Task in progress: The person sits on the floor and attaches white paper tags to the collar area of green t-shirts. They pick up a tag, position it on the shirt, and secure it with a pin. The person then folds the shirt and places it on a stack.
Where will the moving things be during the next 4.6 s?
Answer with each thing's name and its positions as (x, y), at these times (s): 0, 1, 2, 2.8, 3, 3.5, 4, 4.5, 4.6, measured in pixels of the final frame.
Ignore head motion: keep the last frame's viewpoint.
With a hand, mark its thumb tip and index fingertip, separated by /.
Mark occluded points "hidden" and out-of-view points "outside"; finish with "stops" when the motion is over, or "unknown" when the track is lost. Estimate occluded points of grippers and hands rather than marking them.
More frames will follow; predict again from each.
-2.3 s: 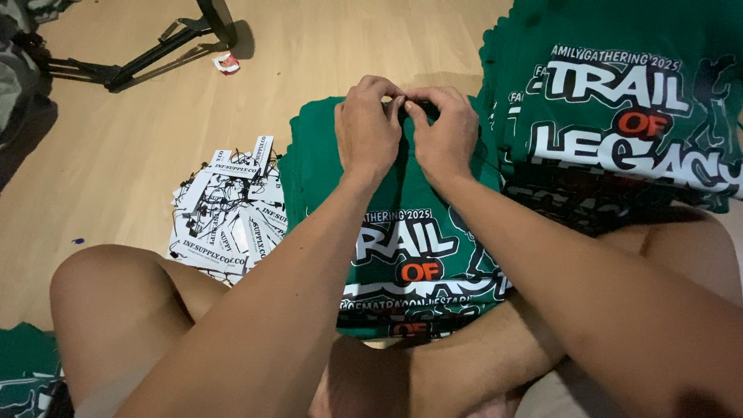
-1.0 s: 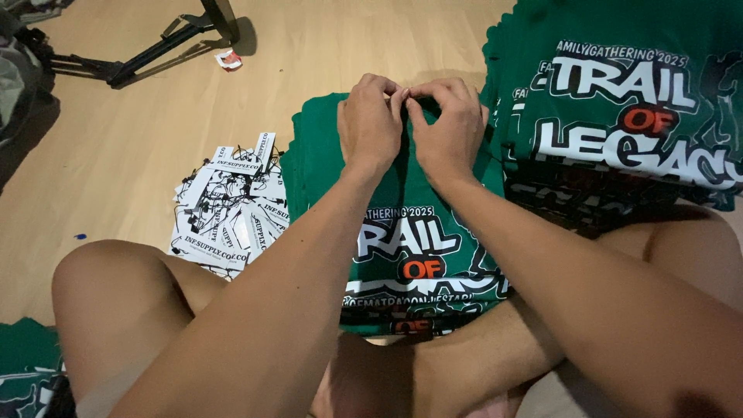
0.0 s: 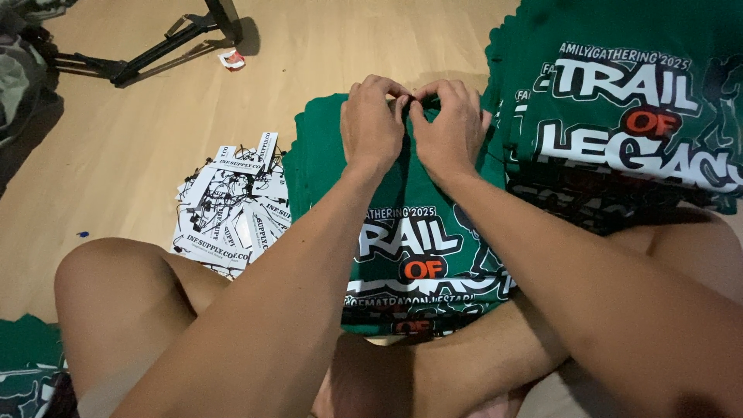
left hand: (403, 95)/(408, 95) (402, 100)/(405, 98) (405, 96)/(404, 99) (404, 93)/(403, 96) (405, 93)/(402, 98) (411, 92)/(404, 98) (407, 91)/(402, 96) (403, 89)/(401, 91) (392, 83)/(392, 87)

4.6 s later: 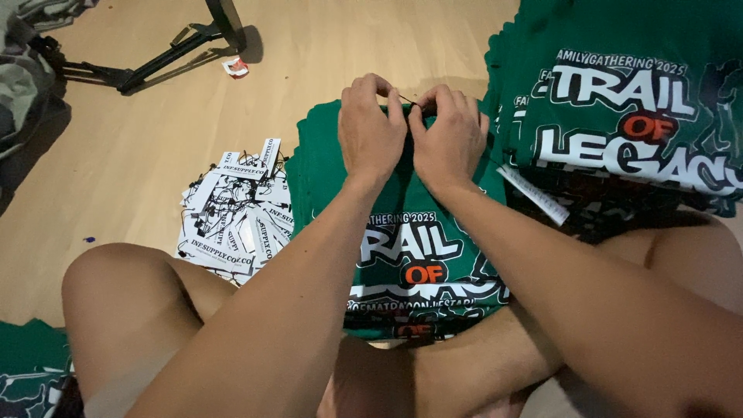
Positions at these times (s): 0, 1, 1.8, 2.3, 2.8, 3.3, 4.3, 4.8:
white paper hang tag: (534, 195) (437, 123) (425, 135) (423, 118) (427, 133) (428, 139) (420, 124) (435, 136)
left hand: (393, 92)/(393, 96) (369, 83)/(370, 82) (374, 99)/(378, 98) (377, 105)/(379, 102) (369, 101)/(372, 99) (387, 108)/(391, 105) (401, 120)/(399, 137) (407, 119)/(399, 138)
right hand: (417, 107)/(421, 109) (426, 134)/(443, 112) (429, 122)/(429, 105) (417, 123)/(435, 106) (402, 135)/(394, 119) (424, 113)/(425, 114) (425, 130)/(426, 134) (426, 141)/(419, 130)

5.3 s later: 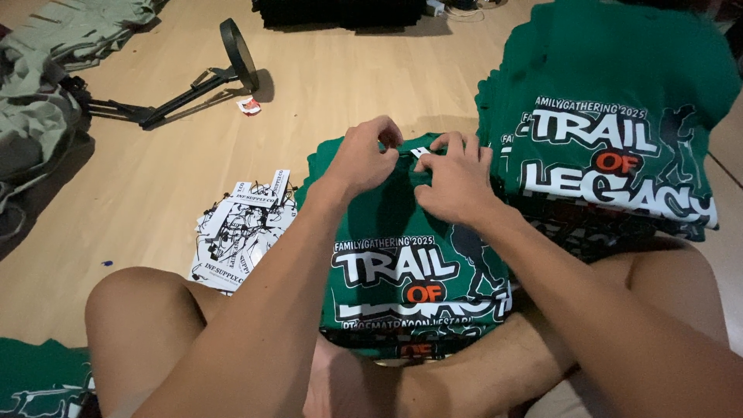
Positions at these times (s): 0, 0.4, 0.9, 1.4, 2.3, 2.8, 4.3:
white paper hang tag: (421, 154) (427, 157) (420, 152) (433, 160) (431, 158) (415, 160) (408, 180)
left hand: (395, 150)/(403, 139) (406, 171)/(414, 168) (397, 161)/(406, 137) (394, 173)/(408, 153) (400, 173)/(411, 163) (391, 169)/(403, 176) (350, 150)/(340, 143)
right hand: (420, 188)/(425, 181) (420, 182)/(424, 167) (412, 186)/(421, 178) (423, 167)/(426, 151) (426, 170)/(438, 163) (409, 170)/(423, 166) (445, 170)/(451, 147)

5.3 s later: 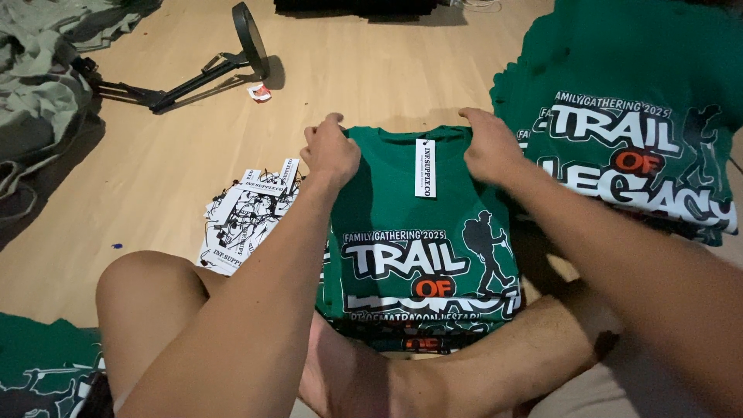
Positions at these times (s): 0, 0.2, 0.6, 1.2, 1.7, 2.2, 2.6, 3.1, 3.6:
folded green printed t-shirt: (421, 226) (422, 225) (421, 231) (422, 230) (422, 233) (422, 224) (422, 224) (424, 224) (417, 210)
left hand: (348, 144)/(338, 120) (352, 144)/(343, 123) (344, 150)/(348, 142) (342, 151)/(351, 140) (339, 147)/(343, 133) (359, 136)/(354, 122) (362, 142)/(359, 122) (360, 123)/(365, 110) (356, 94)/(339, 100)
right hand: (471, 139)/(459, 110) (471, 142)/(457, 120) (473, 150)/(474, 137) (472, 154)/(468, 134) (479, 158)/(476, 143) (466, 143)/(460, 121) (465, 139)/(466, 123) (477, 133)/(484, 109) (481, 110)/(487, 84)

